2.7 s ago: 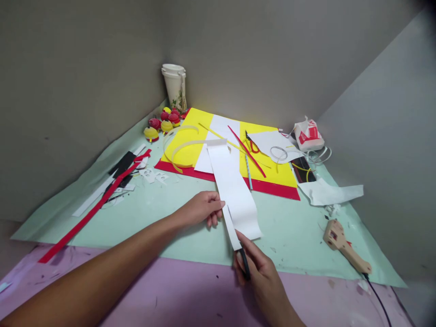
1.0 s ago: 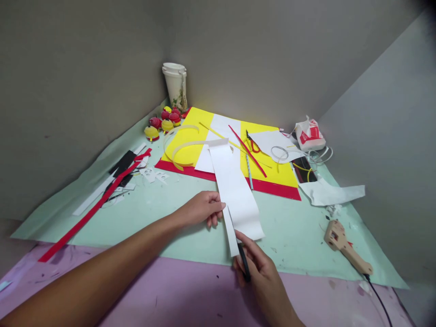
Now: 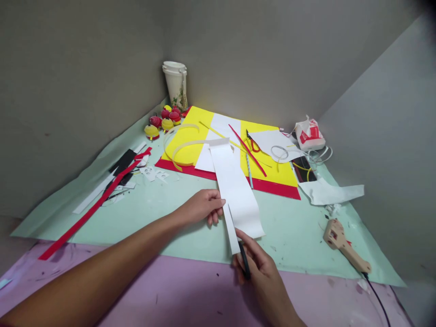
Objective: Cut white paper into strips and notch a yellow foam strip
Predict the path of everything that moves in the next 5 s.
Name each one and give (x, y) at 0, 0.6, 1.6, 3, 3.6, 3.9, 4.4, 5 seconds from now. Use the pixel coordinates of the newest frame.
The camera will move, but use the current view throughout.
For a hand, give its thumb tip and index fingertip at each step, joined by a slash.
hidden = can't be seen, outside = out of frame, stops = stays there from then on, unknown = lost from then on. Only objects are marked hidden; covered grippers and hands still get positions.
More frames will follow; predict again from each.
black-handled scissors: (241, 245) (241, 246) (242, 247) (242, 248) (243, 247) (243, 248) (244, 249) (245, 254)

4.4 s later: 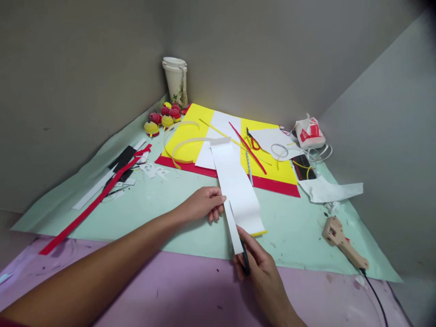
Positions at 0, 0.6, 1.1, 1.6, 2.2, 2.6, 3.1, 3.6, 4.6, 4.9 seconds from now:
black-handled scissors: (243, 245) (244, 250) (245, 252) (239, 249) (243, 233) (240, 245) (241, 247) (287, 264) (245, 240) (245, 239)
right hand: (240, 243)/(233, 226) (240, 243)/(233, 225) (240, 244)/(234, 226) (239, 245)/(232, 230) (258, 239)/(243, 236) (245, 245)/(236, 243) (245, 247)/(232, 247) (294, 275)/(277, 255) (246, 241)/(236, 245) (248, 244)/(235, 243)

